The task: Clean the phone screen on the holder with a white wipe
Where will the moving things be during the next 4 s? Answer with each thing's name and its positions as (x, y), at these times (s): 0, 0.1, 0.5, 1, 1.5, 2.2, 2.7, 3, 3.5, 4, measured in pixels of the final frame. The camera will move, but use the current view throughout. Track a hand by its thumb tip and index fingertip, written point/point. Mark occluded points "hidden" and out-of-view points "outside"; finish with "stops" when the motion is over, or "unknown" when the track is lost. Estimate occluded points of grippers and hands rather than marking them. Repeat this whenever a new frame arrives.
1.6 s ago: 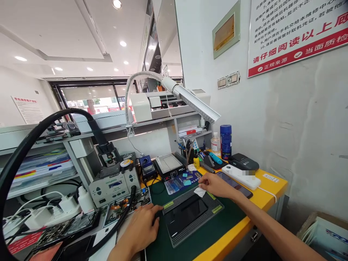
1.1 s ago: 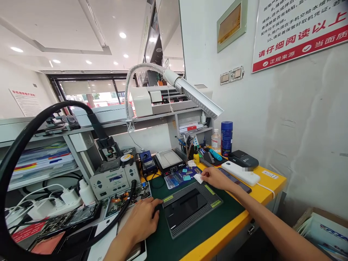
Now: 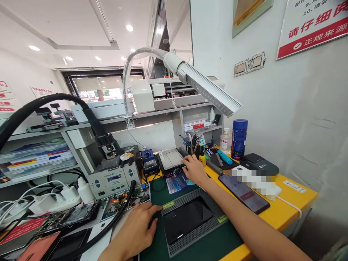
clear glass screen protector: hidden hidden hidden hidden (178, 144) (173, 159) (165, 177) (166, 182) stops
left hand: (155, 218)/(163, 208) (155, 219)/(163, 208) (155, 219)/(163, 209) (154, 221)/(163, 209) (155, 217)/(162, 205) (147, 195)/(138, 174) (153, 200)/(140, 175) (153, 201)/(144, 178) (152, 201)/(144, 177) (154, 204)/(145, 179)
right hand: (184, 166)/(180, 161) (184, 165)/(180, 163) (183, 164)/(181, 166) (184, 162)/(179, 161) (193, 148)/(190, 147) (187, 155)/(188, 155) (181, 164)/(181, 165) (180, 167)/(180, 168) (179, 168)/(181, 170) (183, 174)/(177, 158)

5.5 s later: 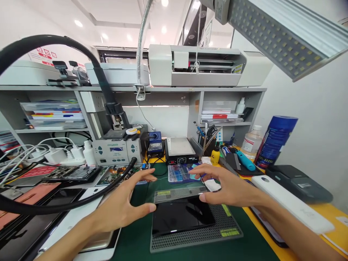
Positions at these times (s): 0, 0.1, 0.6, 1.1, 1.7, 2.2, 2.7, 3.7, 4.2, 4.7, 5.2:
clear glass screen protector: (177, 190) (178, 190) (174, 184) (178, 190) (181, 202) (182, 207) (183, 207) (183, 211) stops
left hand: (151, 201)/(152, 168) (150, 201)/(152, 169) (149, 201)/(153, 169) (152, 210)/(157, 174) (152, 225)/(163, 184) (153, 229)/(166, 187) (152, 232)/(166, 190) (153, 236)/(166, 194) (153, 237)/(165, 195) (153, 233)/(164, 198) (154, 233)/(164, 200)
right hand: (200, 198)/(189, 174) (202, 199)/(189, 172) (199, 195)/(190, 164) (205, 202)/(196, 171) (208, 214)/(197, 184) (212, 218)/(198, 186) (213, 218)/(198, 187) (213, 220)/(198, 190) (213, 221)/(197, 190) (213, 226)/(198, 192) (213, 225)/(198, 192)

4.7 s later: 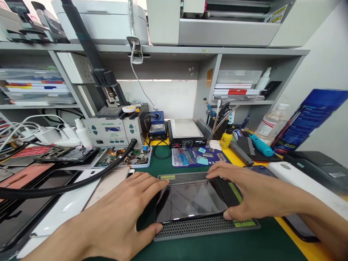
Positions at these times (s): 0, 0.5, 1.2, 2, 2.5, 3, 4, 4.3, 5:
left hand: (157, 221)/(169, 185) (158, 222)/(169, 187) (144, 207)/(167, 186) (157, 223)/(166, 186) (160, 225)/(166, 185) (158, 222)/(168, 195) (157, 215)/(169, 197) stops
right hand: (227, 217)/(207, 178) (227, 217)/(207, 178) (225, 207)/(208, 177) (221, 207)/(207, 177) (222, 207)/(206, 178) (224, 215)/(206, 180) (229, 219)/(206, 180) (229, 219)/(207, 180) (222, 206)/(207, 182)

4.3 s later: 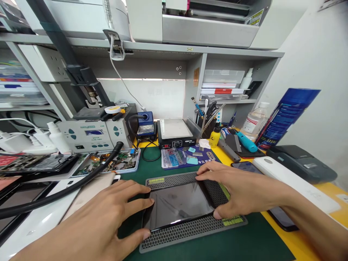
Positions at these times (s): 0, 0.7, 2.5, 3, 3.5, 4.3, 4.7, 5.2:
small white wipe: hidden hidden (216, 175) (216, 175) (216, 176) (200, 179) (174, 180) (176, 174)
clear glass screen protector: (178, 205) (177, 206) (188, 220) stops
right hand: (218, 219)/(196, 180) (210, 206)/(196, 182) (221, 141)/(227, 154) (214, 151)/(218, 158) (217, 182)/(208, 173) (198, 169)/(202, 174) (172, 160)/(173, 176) (177, 171)/(175, 169)

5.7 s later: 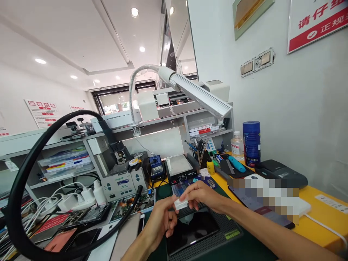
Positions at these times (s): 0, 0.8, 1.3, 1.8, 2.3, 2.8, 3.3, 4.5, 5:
small white wipe: (181, 204) (177, 201) (178, 202) (181, 195) (201, 200) (205, 205) (209, 215) (204, 207) (214, 226)
right hand: (186, 200)/(180, 204) (175, 201)/(178, 204) (178, 204)/(175, 204) (180, 193)/(180, 197) (200, 202)/(202, 201) (204, 209)/(205, 206) (211, 224)/(210, 217) (205, 212)/(206, 210) (216, 235)/(216, 228)

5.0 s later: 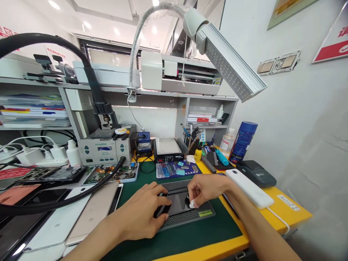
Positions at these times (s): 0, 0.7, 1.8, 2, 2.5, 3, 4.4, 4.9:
small white wipe: (193, 204) (193, 207) (152, 222) (143, 224) (157, 218) (190, 207) (186, 185) (186, 185)
left hand: (169, 216)/(173, 207) (155, 205)/(173, 206) (151, 202)/(165, 209) (150, 201)/(166, 203) (154, 207)/(167, 206) (160, 225)/(167, 202) (174, 228)/(175, 210) (187, 233)/(181, 209)
right hand: (193, 211)/(193, 205) (194, 212)/(193, 209) (158, 218)/(162, 231) (149, 219)/(153, 233) (160, 216)/(161, 229) (191, 206)/(192, 212) (187, 182)/(187, 186) (188, 183)/(189, 188)

